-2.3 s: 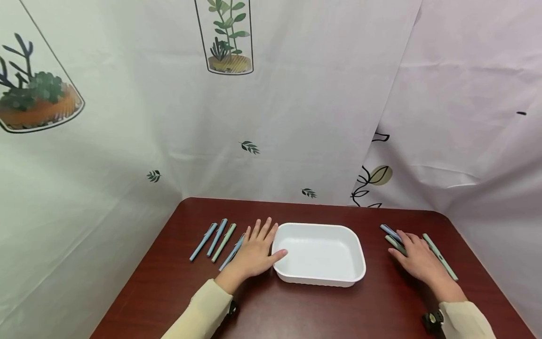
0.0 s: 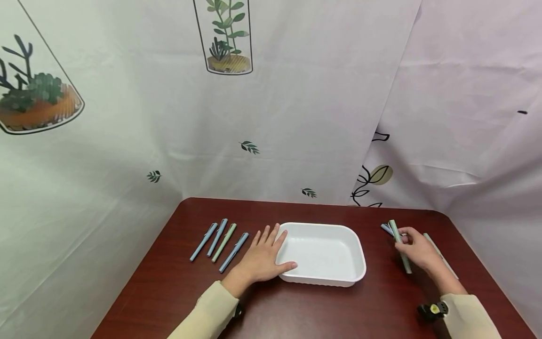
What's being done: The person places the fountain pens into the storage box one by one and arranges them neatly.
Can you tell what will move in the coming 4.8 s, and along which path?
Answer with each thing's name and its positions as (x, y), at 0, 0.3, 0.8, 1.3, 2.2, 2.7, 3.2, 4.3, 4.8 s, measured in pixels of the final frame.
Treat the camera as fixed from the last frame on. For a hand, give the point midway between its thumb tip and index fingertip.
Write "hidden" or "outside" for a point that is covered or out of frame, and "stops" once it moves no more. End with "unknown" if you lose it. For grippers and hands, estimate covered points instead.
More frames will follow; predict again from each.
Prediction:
light green fountain pen: (401, 247) (395, 245) (383, 244) (370, 242) (349, 242) (341, 244) (331, 245) (314, 249) (306, 249)
right hand: (396, 241) (392, 239) (380, 235) (368, 233) (345, 235) (337, 237) (327, 237) (310, 243) (301, 244)

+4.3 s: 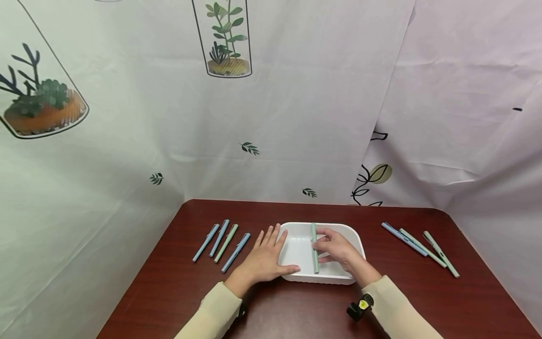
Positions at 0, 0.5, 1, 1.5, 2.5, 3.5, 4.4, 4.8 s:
light green fountain pen: (315, 248) (307, 248) (300, 250) (292, 250) stops
right hand: (311, 242) (302, 243) (294, 246) (287, 250) (286, 254) (317, 240) (369, 225) (385, 227)

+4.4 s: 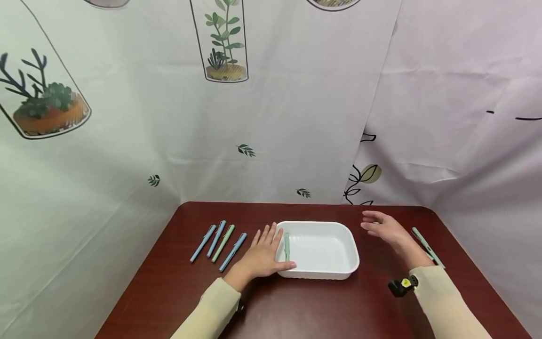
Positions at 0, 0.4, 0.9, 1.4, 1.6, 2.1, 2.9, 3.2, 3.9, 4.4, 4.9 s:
light blue fountain pen: (394, 235) (394, 235) (394, 235) (394, 235) (394, 235) (393, 235) (392, 236) (392, 235) (388, 232) (386, 231) (383, 231)
right hand: (361, 221) (375, 223) (387, 225) (388, 227) (388, 228) (387, 230) (388, 231) (387, 230) (386, 226) (384, 225) (380, 226)

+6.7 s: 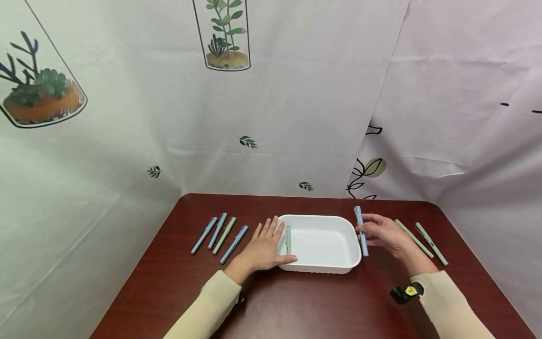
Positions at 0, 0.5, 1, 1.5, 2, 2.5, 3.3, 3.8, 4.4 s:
light blue fountain pen: (362, 231) (351, 233) (341, 235) (333, 236) (327, 239) (321, 240) (312, 242) (307, 243) (301, 243)
right hand: (358, 223) (346, 226) (336, 228) (328, 231) (321, 233) (316, 235) (308, 238) (302, 240) (297, 241)

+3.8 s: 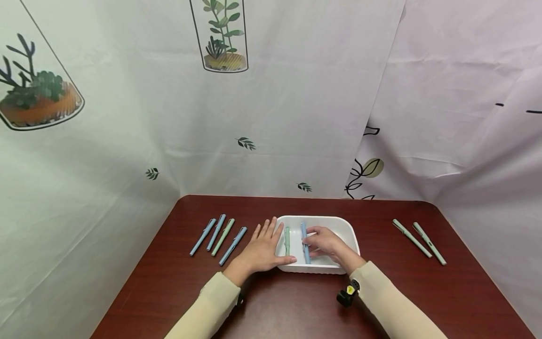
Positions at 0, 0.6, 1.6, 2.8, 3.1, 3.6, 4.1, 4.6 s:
light blue fountain pen: (306, 244) (300, 244) (296, 245) stops
right hand: (300, 241) (296, 242) (292, 244) (327, 226) (340, 219) (360, 217) (380, 218) (391, 225)

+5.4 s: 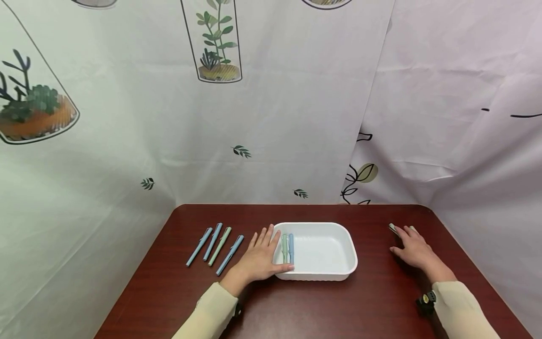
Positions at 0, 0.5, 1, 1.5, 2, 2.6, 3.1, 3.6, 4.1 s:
light green fountain pen: (408, 242) (408, 242) (404, 245) (402, 247) (395, 243) (383, 239) (376, 237) (368, 238) (360, 240)
right hand: (394, 240) (394, 239) (399, 239) (396, 241) (387, 237) (377, 234) (370, 233) (362, 234) (353, 235)

